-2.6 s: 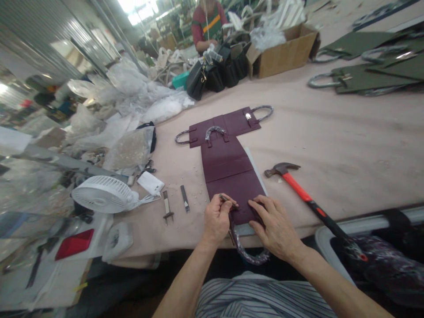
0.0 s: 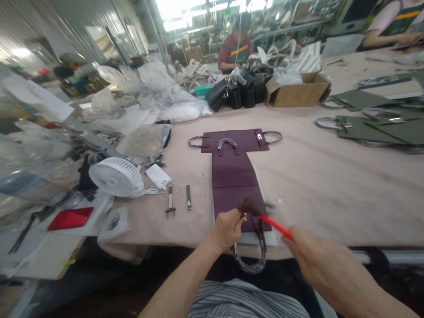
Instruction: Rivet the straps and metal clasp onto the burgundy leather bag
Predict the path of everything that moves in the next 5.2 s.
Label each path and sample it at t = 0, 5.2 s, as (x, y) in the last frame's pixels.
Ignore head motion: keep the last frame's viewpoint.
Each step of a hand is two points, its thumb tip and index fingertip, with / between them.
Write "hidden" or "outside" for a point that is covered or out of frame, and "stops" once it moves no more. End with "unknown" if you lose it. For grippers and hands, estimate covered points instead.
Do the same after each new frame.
burgundy leather bag panel with metal clasp: (235, 139) (237, 166)
claw hammer with red and black handle: (286, 232) (303, 219)
thin metal hole punch: (243, 216) (200, 186)
left hand: (242, 218)/(246, 219) (228, 226)/(232, 229)

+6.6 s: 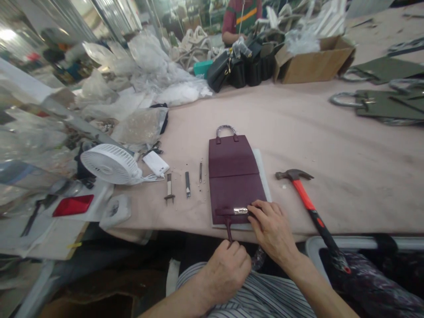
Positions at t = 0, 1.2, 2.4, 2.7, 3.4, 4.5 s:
two-pronged metal punch: (169, 187) (169, 177) (196, 209) (196, 213) (200, 213) (199, 219)
left hand: (247, 266)/(246, 264) (187, 181)/(183, 186) (207, 210)/(206, 207) (207, 214)/(207, 209) (211, 214)/(210, 209) (210, 218)/(210, 212)

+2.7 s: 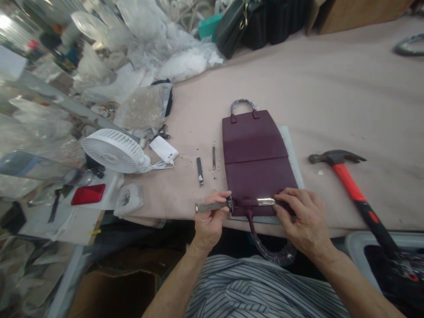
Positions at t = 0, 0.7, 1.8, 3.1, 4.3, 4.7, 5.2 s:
two-pronged metal punch: (214, 207) (218, 206) (219, 211) (218, 210) (220, 210) (226, 209) (231, 206)
left hand: (227, 207)/(226, 202) (231, 208)/(230, 202) (229, 211)/(230, 205) (232, 213)/(231, 205) (233, 210)/(233, 206) (235, 210)/(237, 207) (237, 207)/(240, 205)

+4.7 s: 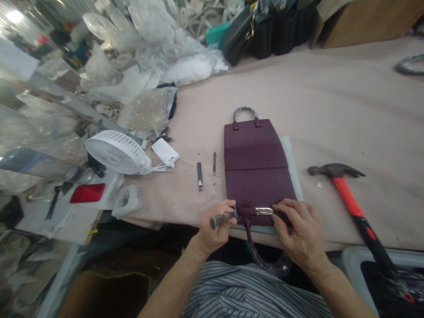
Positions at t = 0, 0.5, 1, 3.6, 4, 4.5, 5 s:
claw hammer with red and black handle: (356, 214) (356, 214) (356, 214) (353, 250) (356, 230) (359, 216) (357, 220)
two-pronged metal punch: (224, 218) (227, 215) (223, 207) (243, 205) (240, 211) (238, 208) (214, 199)
left hand: (233, 218)/(235, 216) (235, 215)/(238, 214) (236, 211)/(237, 208) (241, 212)/(244, 212) (240, 212)/(244, 212) (240, 213)/(245, 209) (231, 207)/(231, 204)
right hand: (275, 212)/(274, 208) (275, 212)/(274, 209) (274, 213)/(274, 209) (389, 292)/(371, 286) unknown

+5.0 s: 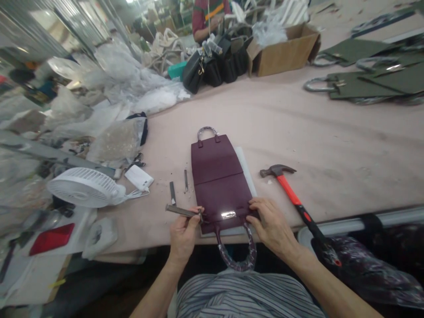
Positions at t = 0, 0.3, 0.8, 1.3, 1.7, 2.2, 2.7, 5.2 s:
claw hammer with red and black handle: (297, 205) (297, 205) (297, 205) (297, 205) (297, 205) (297, 205) (297, 205) (375, 227)
two-pronged metal punch: (183, 212) (199, 212) (214, 212) (228, 212) (227, 214) (231, 222) (229, 221) (251, 203)
left hand: (198, 216)/(200, 214) (217, 214)/(217, 211) (230, 211)/(230, 209) (243, 210)/(244, 206) (244, 211)/(245, 208) (247, 214)/(250, 211) (244, 214)/(249, 217) (250, 214)/(253, 216)
right hand: (250, 214)/(250, 209) (260, 222)/(251, 220) (263, 224)/(249, 218) (264, 223)/(248, 218) (269, 228)/(248, 219) (267, 228)/(248, 219) (285, 221)/(278, 213) (352, 222)/(360, 243)

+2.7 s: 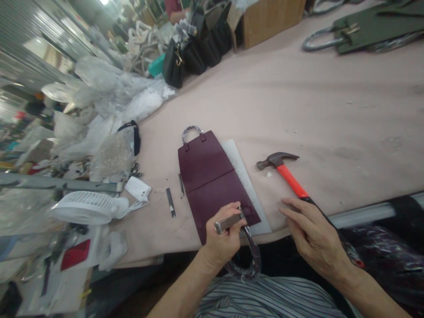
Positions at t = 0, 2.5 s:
claw hammer with red and black handle: (303, 195) (402, 233)
two-pronged metal punch: (229, 222) (252, 200)
left hand: (239, 217)/(244, 222) (247, 216)/(250, 218)
right hand: (289, 219)/(278, 211) (362, 237)/(380, 258)

